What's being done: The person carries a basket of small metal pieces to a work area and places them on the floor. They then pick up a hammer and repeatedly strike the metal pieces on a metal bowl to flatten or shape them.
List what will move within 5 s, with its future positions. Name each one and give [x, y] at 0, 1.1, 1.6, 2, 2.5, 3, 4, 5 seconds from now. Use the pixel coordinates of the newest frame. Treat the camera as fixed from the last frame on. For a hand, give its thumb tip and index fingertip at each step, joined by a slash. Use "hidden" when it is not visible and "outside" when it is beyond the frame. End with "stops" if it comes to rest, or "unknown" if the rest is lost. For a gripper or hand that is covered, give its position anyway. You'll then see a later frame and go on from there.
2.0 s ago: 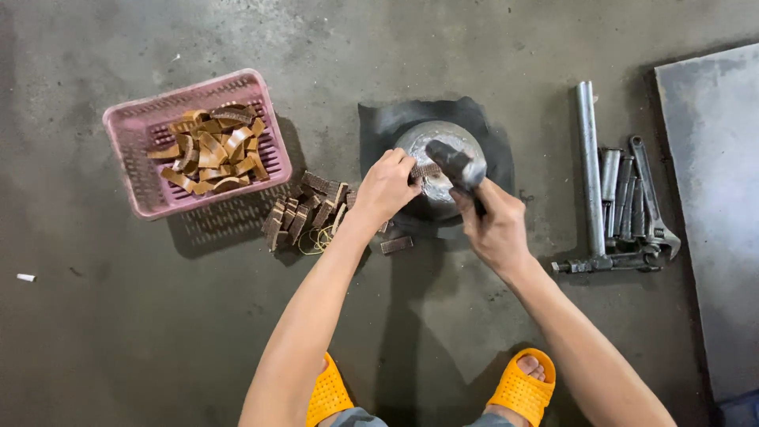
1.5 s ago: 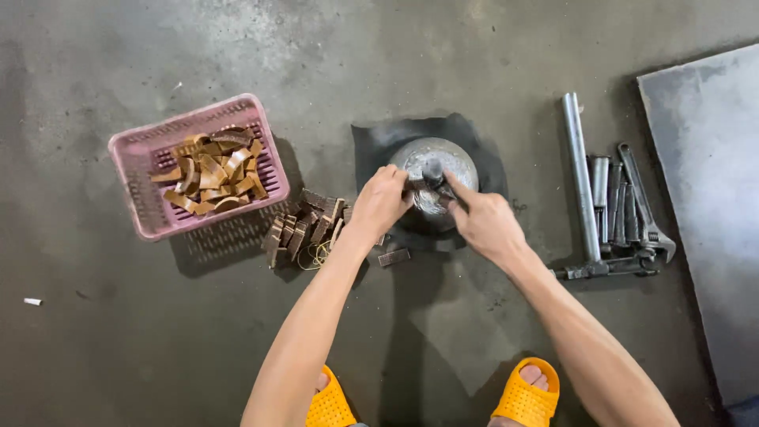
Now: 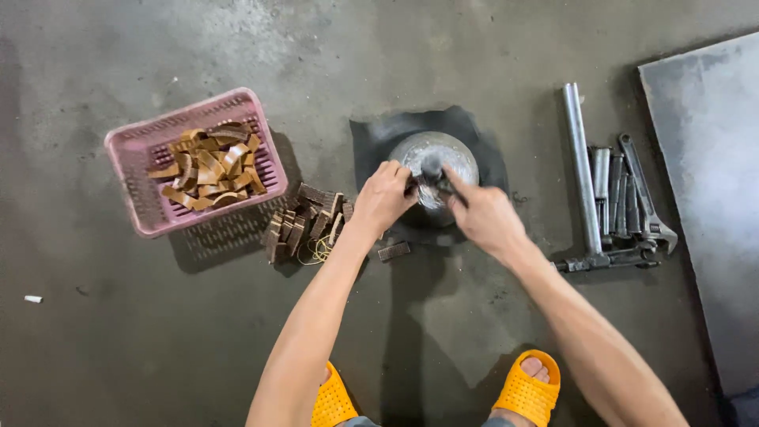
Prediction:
steel hammer with dark head: [436, 176] [578, 173] [576, 180] [576, 180] [576, 180] [576, 180] [557, 175] [487, 162]
small brown metal strip: [416, 181] [194, 170] stops
left hand: [414, 191]/[405, 178] [236, 168]/[198, 150] [398, 218]/[389, 183] [383, 227]/[379, 182] [364, 206]/[361, 180] [383, 214]/[373, 188] [335, 203]/[325, 198] [420, 181]/[415, 169]
right hand: [454, 201]/[447, 168] [527, 187]/[535, 176] [469, 168]/[475, 183] [450, 167]/[472, 170] [458, 158]/[461, 113] [440, 225]/[479, 158] [516, 198]/[543, 178] [472, 193]/[478, 170]

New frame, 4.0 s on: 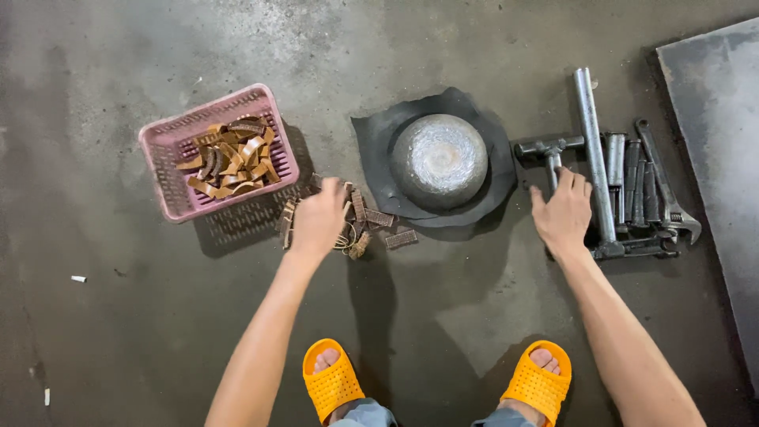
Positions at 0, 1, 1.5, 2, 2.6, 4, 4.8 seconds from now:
steel hammer with dark head: [554, 160] [453, 132] [402, 100] [411, 113] [443, 116] [422, 104] [463, 156]
left hand: [347, 196]/[338, 192] [429, 175]/[424, 164] [428, 174]/[423, 166] [427, 175]/[419, 169] [437, 182]/[437, 168] [428, 178]/[422, 170] [303, 179]/[287, 170]
right hand: [529, 193]/[556, 172] [477, 185]/[484, 162] [458, 177]/[464, 166] [458, 184]/[465, 167] [477, 177]/[488, 151] [467, 178]/[472, 160] [476, 187]/[483, 172]

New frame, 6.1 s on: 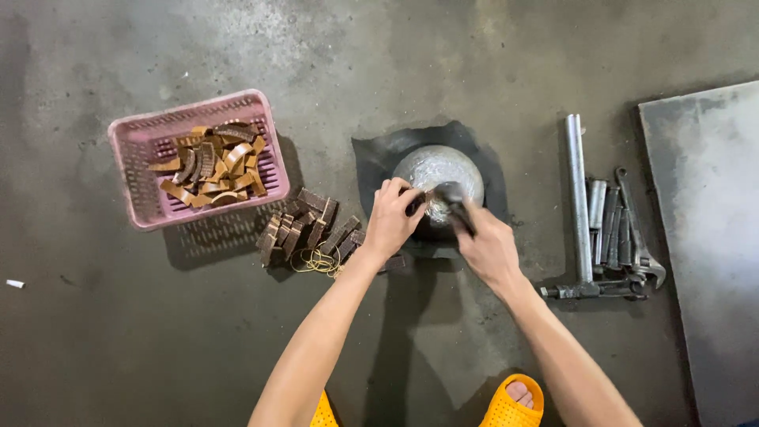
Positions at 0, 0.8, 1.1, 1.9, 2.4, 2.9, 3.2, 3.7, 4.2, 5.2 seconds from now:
steel hammer with dark head: [453, 199] [451, 197] [456, 196] [469, 195] [474, 190] [478, 196] [483, 199] [473, 210] [491, 215] [472, 186]
small brown metal strip: [417, 202] [424, 205] [429, 202] [433, 200] [434, 200] [382, 192] [314, 192] [187, 192] stops
small brown metal strip: hidden hidden hidden hidden hidden hidden hidden [353, 198] [437, 202] [437, 197]
left hand: [427, 209]/[421, 198] [422, 211]/[416, 199] [422, 211]/[418, 196] [427, 209]/[425, 198] [428, 209]/[422, 199] [378, 199]/[372, 192] [252, 170]/[228, 158] [364, 208]/[356, 197] [438, 213]/[430, 198] [428, 208]/[419, 203]
right hand: [454, 220]/[461, 203] [463, 224]/[463, 194] [458, 218]/[465, 192] [469, 217]/[479, 198] [469, 216]/[474, 207] [478, 220]/[487, 202] [475, 220]/[486, 203] [465, 231]/[480, 213] [486, 235]/[500, 218] [473, 220]/[479, 199]

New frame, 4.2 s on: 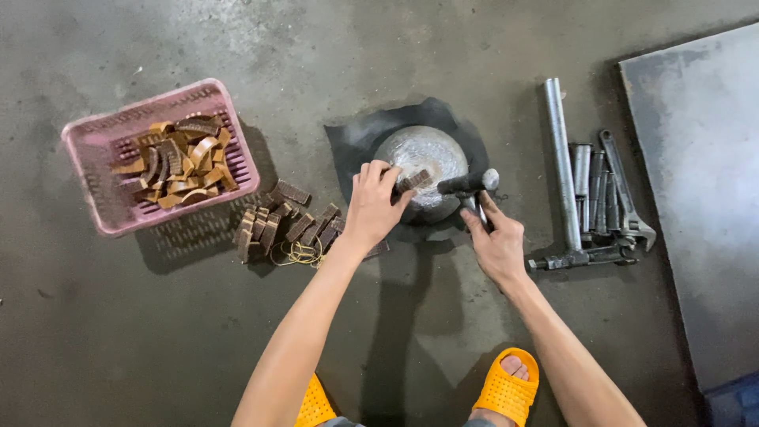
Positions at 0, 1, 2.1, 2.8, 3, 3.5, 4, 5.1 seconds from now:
steel hammer with dark head: [468, 190] [443, 161] [468, 181] [457, 162] [428, 178] [451, 185] [451, 189] [446, 190]
small brown metal strip: [414, 181] [413, 176] [418, 177] [412, 178] [406, 185] [186, 159] [168, 159] [168, 159]
left hand: [414, 192]/[404, 178] [403, 188]/[394, 183] [407, 187]/[407, 178] [407, 186]/[397, 180] [405, 192]/[395, 181] [209, 168]/[187, 163] [299, 196]/[299, 196] [414, 191]/[404, 182]
right hand: [465, 211]/[478, 192] [447, 197]/[452, 174] [466, 206]/[477, 183] [442, 188]/[454, 186] [442, 207]/[442, 175] [446, 210]/[458, 188] [448, 214]/[461, 193] [443, 209]/[447, 180]

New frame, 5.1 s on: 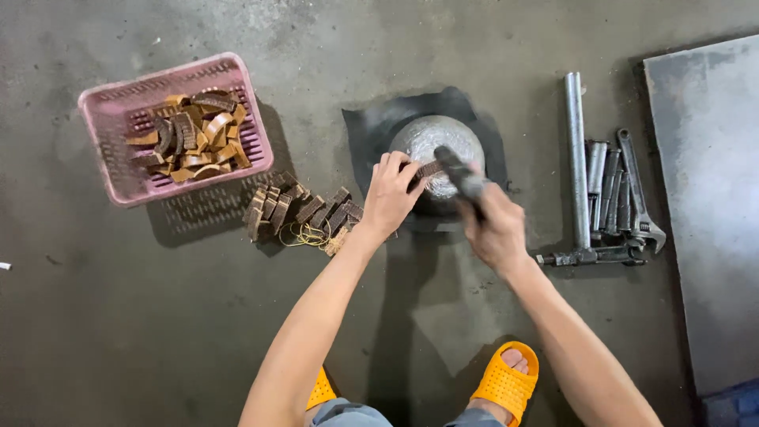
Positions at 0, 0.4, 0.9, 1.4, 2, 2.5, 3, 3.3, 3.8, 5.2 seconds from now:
steel hammer with dark head: [461, 178] [468, 173] [448, 163] [478, 153] [482, 163] [483, 166] [452, 167] [502, 199] [455, 193] [462, 142]
small brown metal strip: [428, 170] [431, 167] [424, 172] [433, 176] [429, 171] [431, 170] [424, 171] [330, 146] [186, 127] [186, 127]
left hand: [427, 180]/[418, 169] [426, 181]/[416, 171] [422, 182]/[412, 168] [435, 186]/[427, 175] [427, 181]/[418, 168] [421, 181]/[413, 171] [418, 180]/[413, 167] [322, 158]/[318, 151] [356, 217]/[363, 206] [426, 181]/[417, 169]
right hand: [457, 197]/[464, 168] [466, 193]/[463, 169] [464, 190]/[458, 156] [476, 185]/[485, 156] [473, 187]/[482, 170] [462, 186]/[473, 185] [464, 199]/[462, 166] [494, 226]/[503, 214] [452, 216]/[463, 193] [464, 178]/[467, 148]

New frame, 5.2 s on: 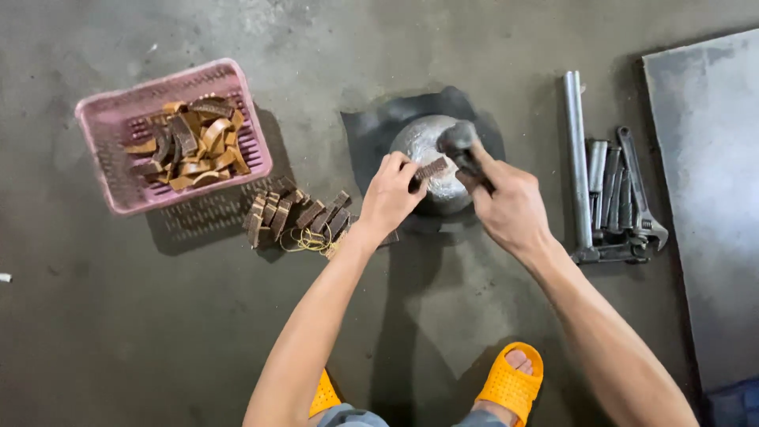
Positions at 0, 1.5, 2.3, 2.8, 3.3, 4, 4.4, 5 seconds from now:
steel hammer with dark head: [461, 146] [484, 171] [478, 158] [449, 173] [469, 177] [474, 180] [486, 182] [480, 173]
small brown metal strip: [431, 168] [438, 182] [429, 171] [423, 171] [299, 147] [168, 164] stops
left hand: [426, 184]/[417, 173] [421, 186]/[427, 173] [423, 183]/[416, 167] [419, 182]/[415, 166] [302, 155]/[297, 151] [370, 244]/[368, 217] [438, 183]/[436, 170] [428, 184]/[419, 175]
right hand: [465, 182]/[467, 152] [483, 197]/[492, 171] [472, 187]/[476, 179] [464, 195]/[464, 171] [467, 202]/[478, 180] [468, 202]/[479, 183] [485, 203]/[495, 186] [464, 194]/[474, 196]

